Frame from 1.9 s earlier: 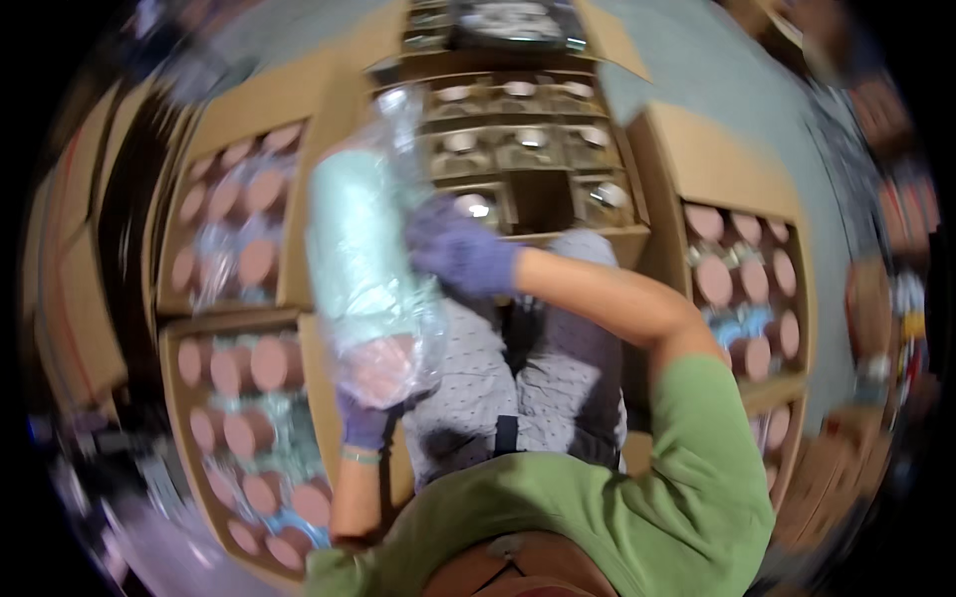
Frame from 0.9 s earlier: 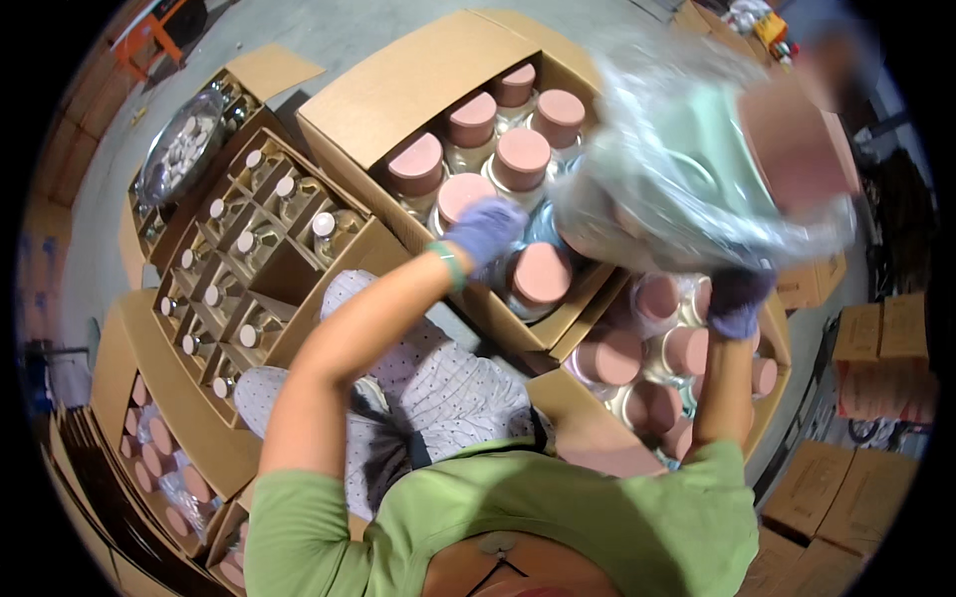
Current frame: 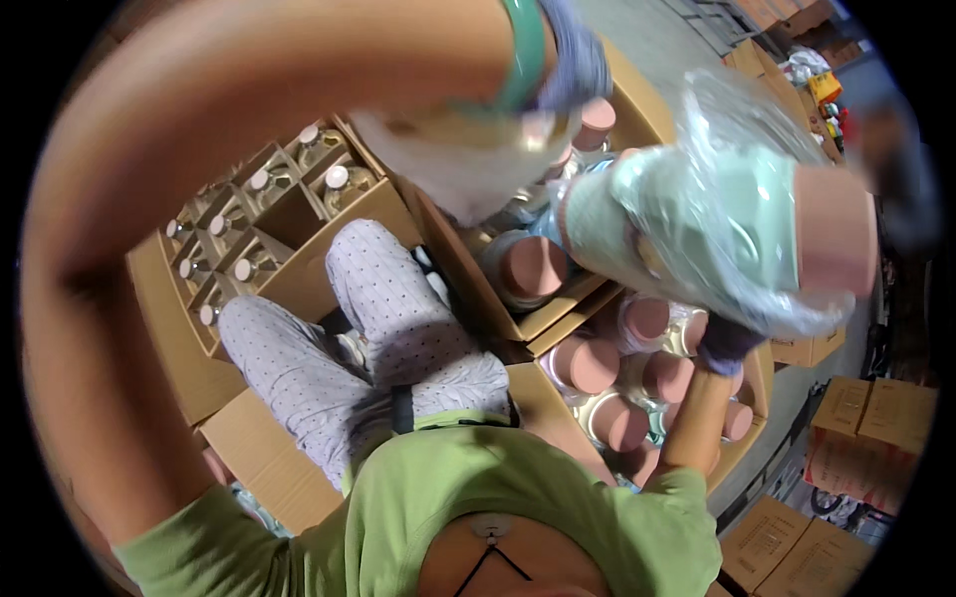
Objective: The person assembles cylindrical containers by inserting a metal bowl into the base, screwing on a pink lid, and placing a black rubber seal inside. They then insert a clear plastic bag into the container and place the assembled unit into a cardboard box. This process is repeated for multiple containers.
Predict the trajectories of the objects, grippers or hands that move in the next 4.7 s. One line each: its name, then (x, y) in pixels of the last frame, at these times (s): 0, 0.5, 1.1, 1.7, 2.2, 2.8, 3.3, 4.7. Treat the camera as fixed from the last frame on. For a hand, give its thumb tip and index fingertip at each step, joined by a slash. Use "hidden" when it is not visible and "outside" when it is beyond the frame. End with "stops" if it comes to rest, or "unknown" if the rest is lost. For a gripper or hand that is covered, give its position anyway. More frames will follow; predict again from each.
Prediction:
mint green thermos with pink cap in a plastic bag: (717, 227) (499, 168) (487, 182) stops
cream thermos with pink cap: (463, 149) (166, 204) (157, 329) (174, 452) (239, 384) (257, 354) (254, 346) (205, 338)
clear plastic bag: (463, 179) (203, 222) (173, 285) (203, 486) (251, 368) (179, 264) (149, 260) (375, 385)
pink ribbed screw-on base lid: hidden hidden hidden hidden hidden (181, 262) (205, 246) (180, 272)
left hand: (505, 79)/(530, 64) (210, 108)/(240, 89) (283, 347)/(282, 309) (177, 334)/(191, 307) (272, 344)/(281, 339) (172, 241)/(180, 231) (108, 266)/(114, 231) (131, 308)/(115, 276)
right hand: (731, 276)/(748, 275) (538, 211)/(536, 215) (281, 334)/(272, 254) (178, 472)/(60, 403) (242, 498)/(109, 449) (395, 434)/(373, 422) (226, 265)/(212, 255) (174, 188)/(181, 188)

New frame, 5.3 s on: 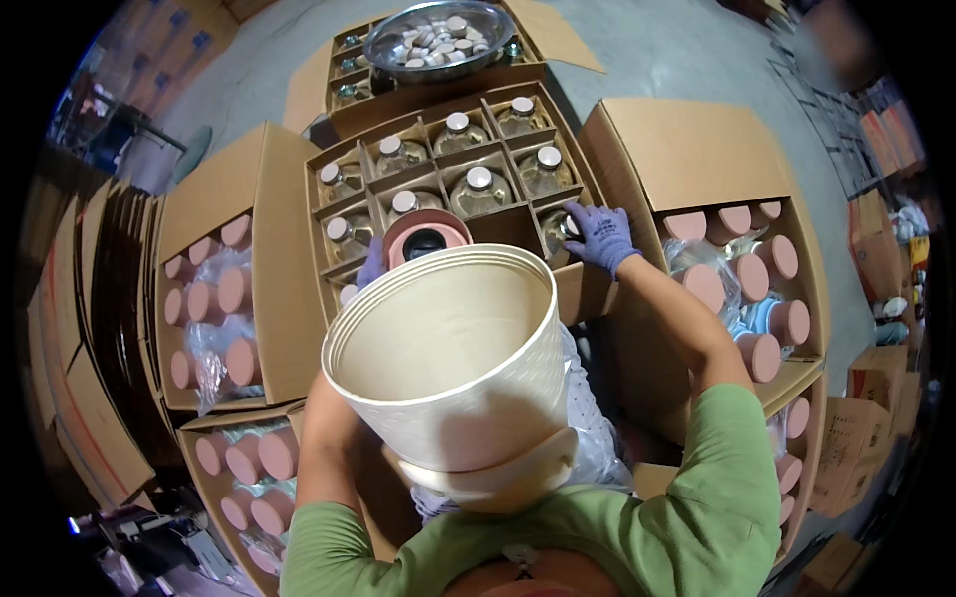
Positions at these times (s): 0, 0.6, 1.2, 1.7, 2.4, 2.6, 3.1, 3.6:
cream thermos with pink cap: (466, 396) (466, 396) (466, 396) (464, 426) (482, 420) stops
pink ribbed screw-on base lid: (426, 239) hidden hidden (419, 242) (278, 113) (309, 172) (343, 110) (430, 297)
silvery glass thermos liner: (563, 231) (418, 155) (403, 205) (433, 328) (435, 328) (435, 328) (435, 328) hidden
left hand: (401, 246)/(387, 231) (390, 108)/(483, 111) (384, 281)/(391, 160) (459, 271)/(457, 242) (276, 161)/(279, 97) (329, 192)/(315, 110) (377, 184)/(335, 104) (301, 310)/(405, 230)
right hand: (569, 246)/(569, 207) (520, 171)/(444, 90) (507, 115)/(498, 10) (519, 330)/(443, 258) (279, 183)/(271, 226) (227, 137)/(197, 64) (409, 25)/(379, 39) (521, 332)/(438, 275)

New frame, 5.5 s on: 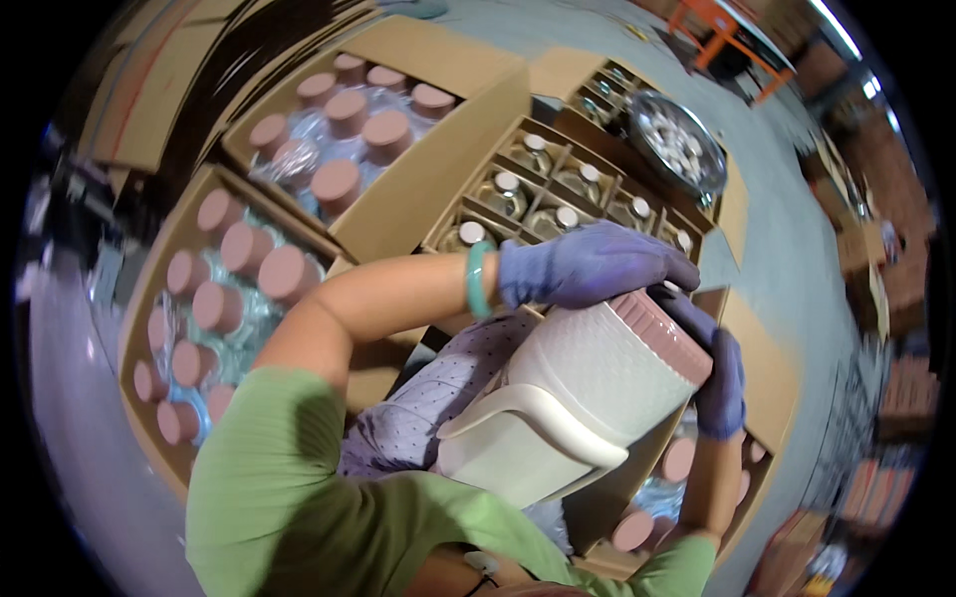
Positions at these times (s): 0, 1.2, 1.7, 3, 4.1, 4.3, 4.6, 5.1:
cream thermos with pink cap: (560, 403) (556, 498) (562, 486) (547, 432) (597, 417) stops
clear plastic bag: (548, 525) (548, 525) (548, 525) (568, 482) (660, 279) (708, 323) (705, 319) (721, 251)
pink ribbed screw-on base lid: (662, 328) (651, 453) (647, 448) (611, 350) (670, 343) stops
left hand: (656, 287)/(693, 292) (660, 427)/(661, 426) (671, 429)/(664, 424) (569, 297)/(556, 300) (601, 231)/(618, 207) (676, 238)/(678, 193) (680, 256)/(675, 248) (620, 113)/(601, 105)
right hand: (721, 330)/(678, 310) (676, 435)/(679, 415) (669, 415)/(677, 413) (580, 456)/(590, 452) (736, 271)/(726, 273) (721, 239)/(711, 237) (738, 241)/(735, 231) (728, 283)/(732, 264)

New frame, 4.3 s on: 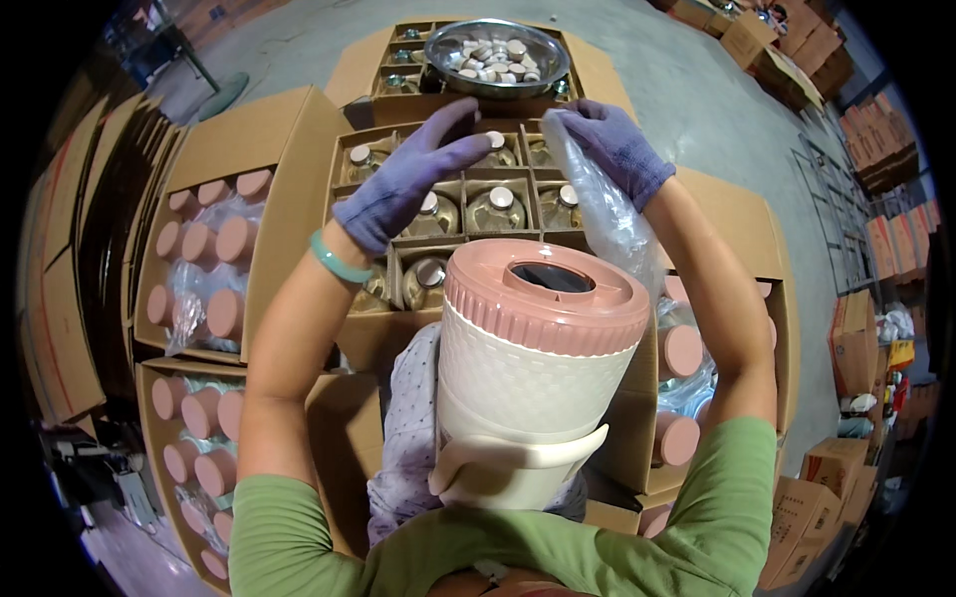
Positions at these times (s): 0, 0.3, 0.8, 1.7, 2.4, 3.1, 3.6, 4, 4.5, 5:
clear plastic bag: (605, 209) (596, 215) (577, 127) (553, 116) (542, 186) (520, 151) (576, 147) (502, 147) (495, 159) (480, 183)
left hand: (492, 159)/(476, 109) (515, 171)/(513, 163) (371, 83)/(360, 86) (461, 109)/(437, 98) (512, 156)/(509, 141) (429, 118)/(425, 114) (538, 132)/(551, 122) (478, 137)/(496, 110) (478, 134)/(465, 121) (393, 190)/(408, 168)
right hand: (555, 117)/(549, 121) (568, 108)/(563, 99) (604, 151)/(595, 130) (544, 131)/(593, 86) (559, 124)/(547, 119) (587, 201)/(567, 185) (551, 47)/(547, 55) (544, 149)/(533, 102) (507, 101)/(510, 89) (575, 167)/(573, 133)

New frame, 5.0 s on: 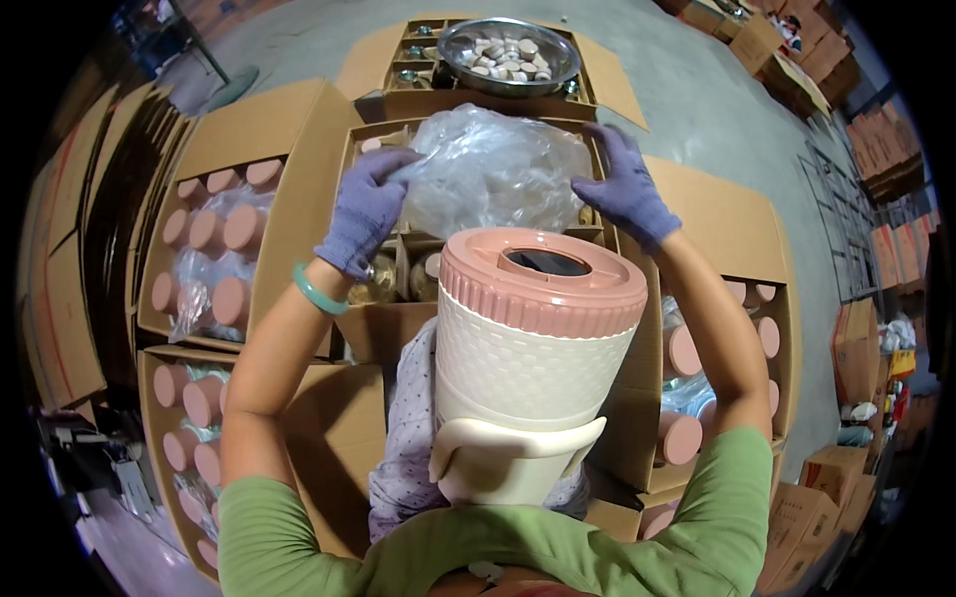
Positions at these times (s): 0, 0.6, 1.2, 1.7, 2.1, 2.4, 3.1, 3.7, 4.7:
cream thermos with pink cap: (526, 396) (526, 396) (526, 396) (534, 402) (516, 403) (497, 420) (480, 442) (447, 450) (240, 555)
clear plastic bag: (493, 172) (500, 154) (524, 185) (546, 252) (553, 234) (508, 256) (484, 354) (461, 355) (302, 589)
pink ribbed screw-on base lid: (544, 275) (544, 275) (544, 275) (573, 297) (501, 226) (456, 264) (429, 296) hidden hidden
left hand: (404, 179)/(419, 159) (429, 222)/(464, 185) (465, 275)/(462, 220) (482, 419)/(455, 362) (499, 355)/(487, 352) (451, 391)/(461, 347) (435, 481)/(408, 425) (459, 553)/(402, 483) (147, 562)/(125, 523)
right hand: (584, 162)/(583, 129) (498, 178)/(490, 126) (616, 251)/(592, 227) (608, 406)/(589, 374) (619, 355)/(589, 314) (599, 363)/(585, 314) (577, 446)/(596, 419) (533, 469)/(530, 461) (149, 553)/(151, 529)

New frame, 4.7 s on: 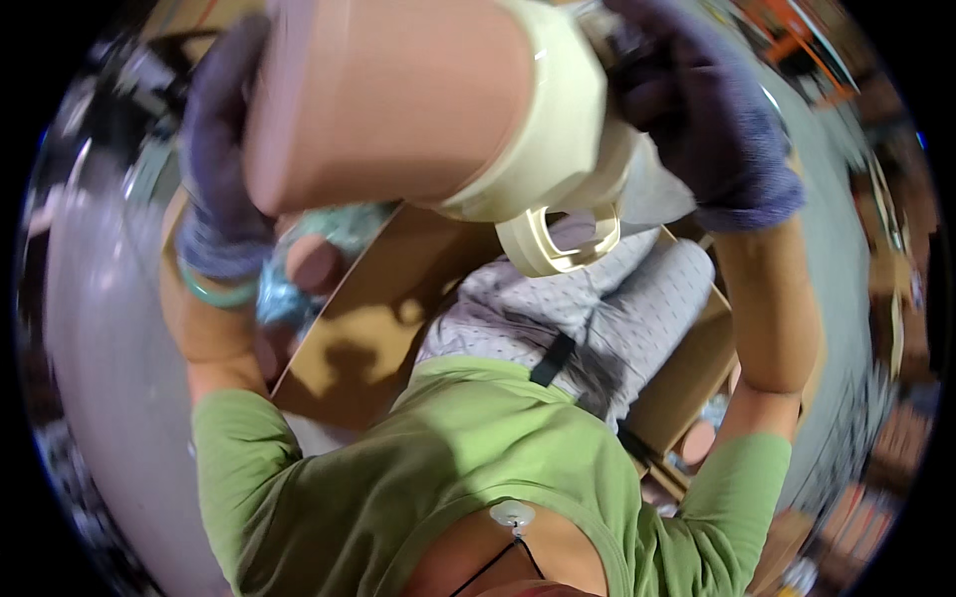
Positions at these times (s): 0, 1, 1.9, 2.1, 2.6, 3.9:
cream thermos with pink cap: (545, 127) (368, 182) (376, 174) (380, 162) (382, 192) (382, 192)
clear plastic bag: (645, 187) (389, 223) (411, 213) (401, 209) (390, 227) hidden
mint green thermos with pink cap in a plastic bag: (322, 162) (322, 162) (322, 162) (322, 162) (322, 162) (520, 96)
left hand: (238, 84)/(261, 45) (373, 126)/(382, 117) (373, 244)/(370, 248) (344, 227)/(344, 222) (323, 173)/(328, 169) (610, 149)/(622, 107)
right hand: (641, 5)/(607, 9) (421, 185)/(424, 192) (483, 233)/(480, 212) (511, 238)/(509, 218) (502, 249)/(500, 233) (623, 157)/(654, 131)

